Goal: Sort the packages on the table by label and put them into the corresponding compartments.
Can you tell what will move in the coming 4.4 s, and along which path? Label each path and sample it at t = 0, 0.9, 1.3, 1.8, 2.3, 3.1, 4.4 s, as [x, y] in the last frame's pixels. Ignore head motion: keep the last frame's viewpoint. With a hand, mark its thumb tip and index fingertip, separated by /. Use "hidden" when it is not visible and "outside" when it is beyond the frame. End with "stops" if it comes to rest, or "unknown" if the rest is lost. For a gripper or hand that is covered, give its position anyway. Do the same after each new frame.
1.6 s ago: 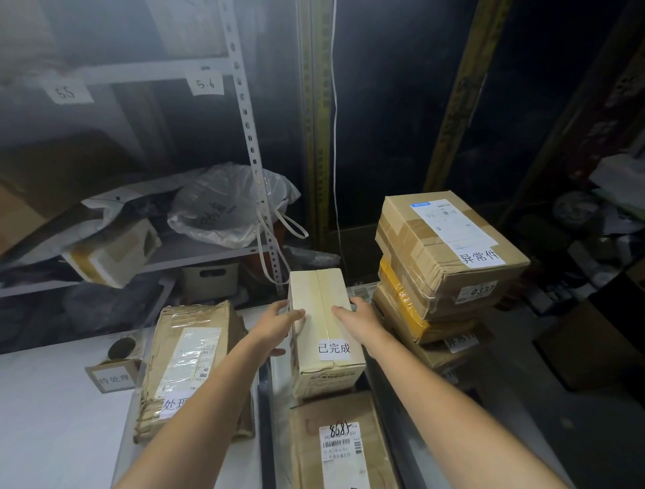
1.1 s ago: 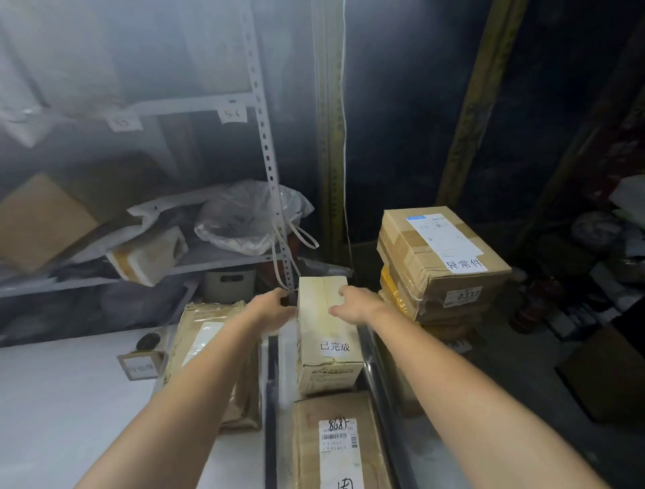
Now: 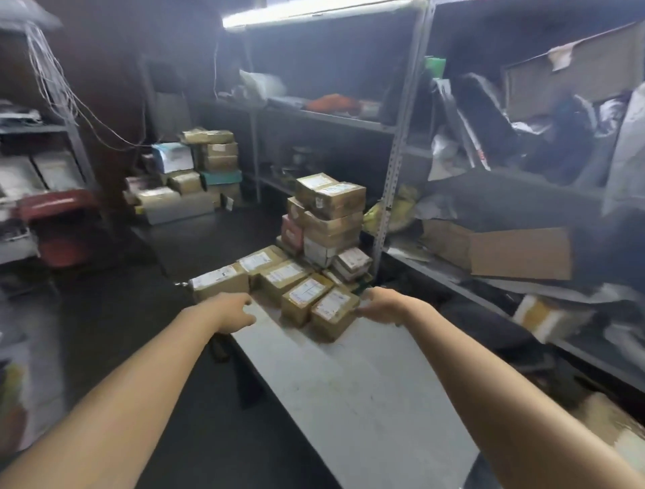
small brown box labeled 处理中: [334, 312] [334, 312] [334, 306] [339, 313] [343, 321] [349, 324] outside
left hand: [253, 316]/[250, 298] [317, 296]/[317, 294] [335, 304]/[335, 296] [334, 304]/[335, 296] [336, 309]/[340, 303] [341, 314]/[349, 307] outside
right hand: [350, 308]/[360, 297] [337, 301]/[346, 303] [341, 301]/[351, 305] [345, 307]/[357, 307] [349, 320]/[362, 316] [355, 327]/[371, 322] outside

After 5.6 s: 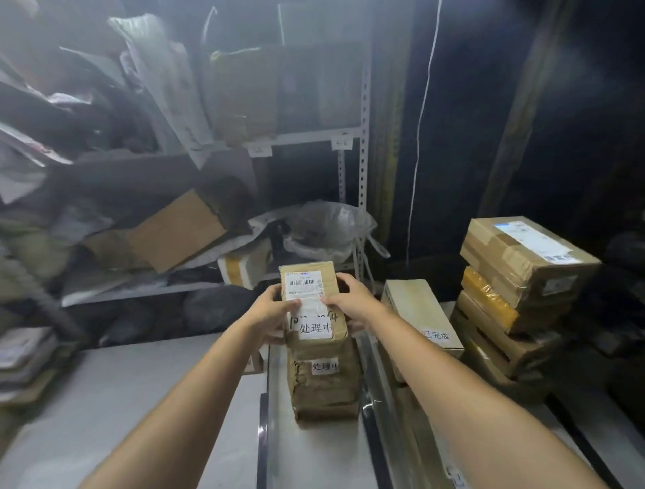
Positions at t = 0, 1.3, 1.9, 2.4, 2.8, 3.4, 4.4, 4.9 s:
left hand: [298, 303]/[293, 291] [291, 297]/[280, 292] [17, 449]/[2, 428] outside outside outside outside outside
right hand: [326, 300]/[337, 274] [333, 297]/[337, 290] [171, 347]/[178, 336] outside outside outside outside outside

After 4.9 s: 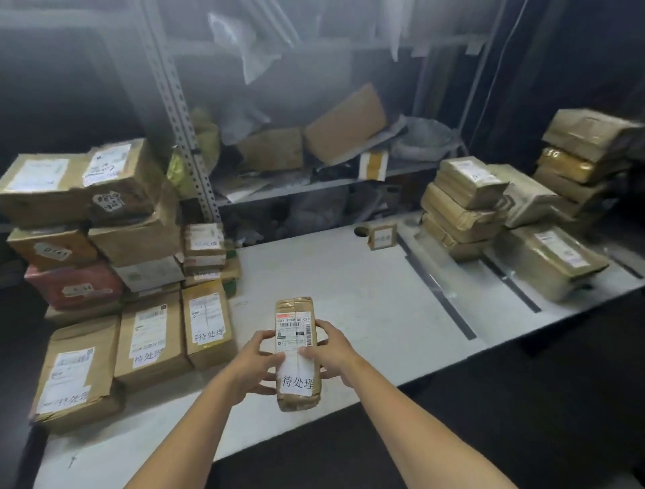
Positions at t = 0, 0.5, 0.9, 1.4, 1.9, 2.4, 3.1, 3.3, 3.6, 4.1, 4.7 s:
narrow brown box labeled 待处理: [297, 353] [373, 286] [392, 265] [399, 260] [401, 255] [395, 250] stops
brown box with handwritten numbers labeled 已完成: [121, 179] [121, 179] [121, 179] [121, 179] [121, 179] [121, 179] [121, 179] [121, 179] [121, 179] [117, 184] [138, 193]
left hand: [284, 356]/[279, 336] [369, 287]/[359, 264] [385, 261]/[379, 244] [397, 254]/[384, 243] [402, 252]/[386, 241] [370, 229]/[357, 225] [184, 290]/[166, 280] [90, 289]/[77, 277] [38, 216]/[28, 210] [60, 165]/[52, 161] [89, 163]/[88, 164]
right hand: [304, 351]/[311, 323] [385, 282]/[383, 261] [399, 260]/[400, 244] [406, 253]/[402, 239] [410, 248]/[404, 235] [403, 219]/[398, 221] [265, 233]/[263, 226] [201, 229]/[200, 216] [135, 187]/[150, 180] [120, 157]/[133, 153] [119, 163]/[137, 154]

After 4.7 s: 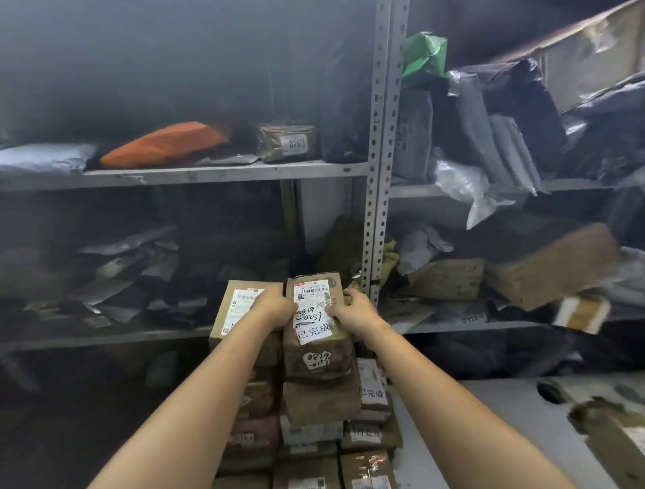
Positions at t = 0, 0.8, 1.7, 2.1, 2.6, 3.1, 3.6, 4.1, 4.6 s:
brown box with handwritten numbers labeled 已完成: [316, 325] [399, 322] outside outside outside outside outside outside outside
left hand: [297, 303]/[291, 300] [380, 311]/[365, 283] outside outside outside outside outside outside outside
right hand: [328, 308]/[338, 294] [414, 312]/[431, 297] outside outside outside outside outside outside outside

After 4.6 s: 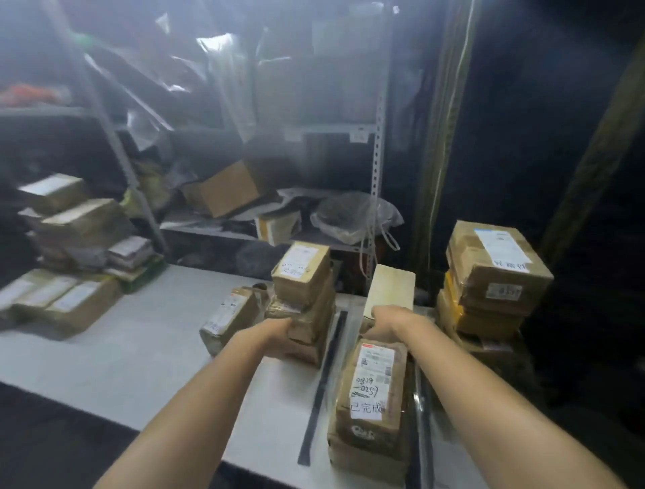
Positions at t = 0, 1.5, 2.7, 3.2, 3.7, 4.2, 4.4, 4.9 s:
yellow-taped box labeled 待处理: [88, 296] [88, 296] [91, 300] [102, 278] [119, 291] [135, 360] [143, 376] [170, 383]
left hand: [300, 348]/[296, 331] outside [77, 295]/[86, 284] [87, 271]/[102, 261] [103, 281]/[122, 269] [116, 348]/[133, 335] [128, 362]/[141, 350] [158, 370]/[168, 359]
right hand: [366, 333]/[374, 329] [26, 286]/[45, 282] [88, 295]/[109, 290] [101, 273]/[122, 269] [119, 287]/[145, 281] [139, 353]/[167, 345] [146, 370]/[172, 358] [171, 378]/[197, 367]

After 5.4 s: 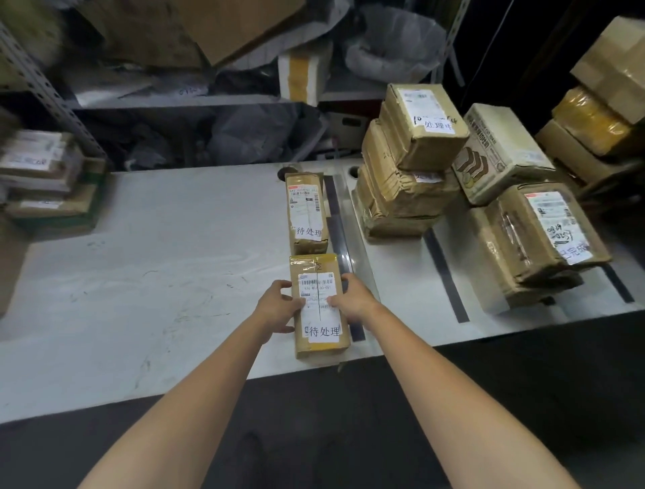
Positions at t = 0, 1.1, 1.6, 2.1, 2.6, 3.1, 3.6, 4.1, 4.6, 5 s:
squarish brown box labeled 已完成: outside outside outside outside outside outside outside [172, 163] [406, 220] [537, 219]
left hand: [305, 301]/[293, 285] outside outside outside outside outside outside [100, 143]/[132, 95] [363, 212]/[381, 161] [508, 208]/[514, 168]
right hand: [331, 300]/[337, 279] [91, 223]/[111, 194] outside outside outside outside outside [157, 187]/[228, 161] [420, 250]/[484, 227] [568, 239]/[616, 218]

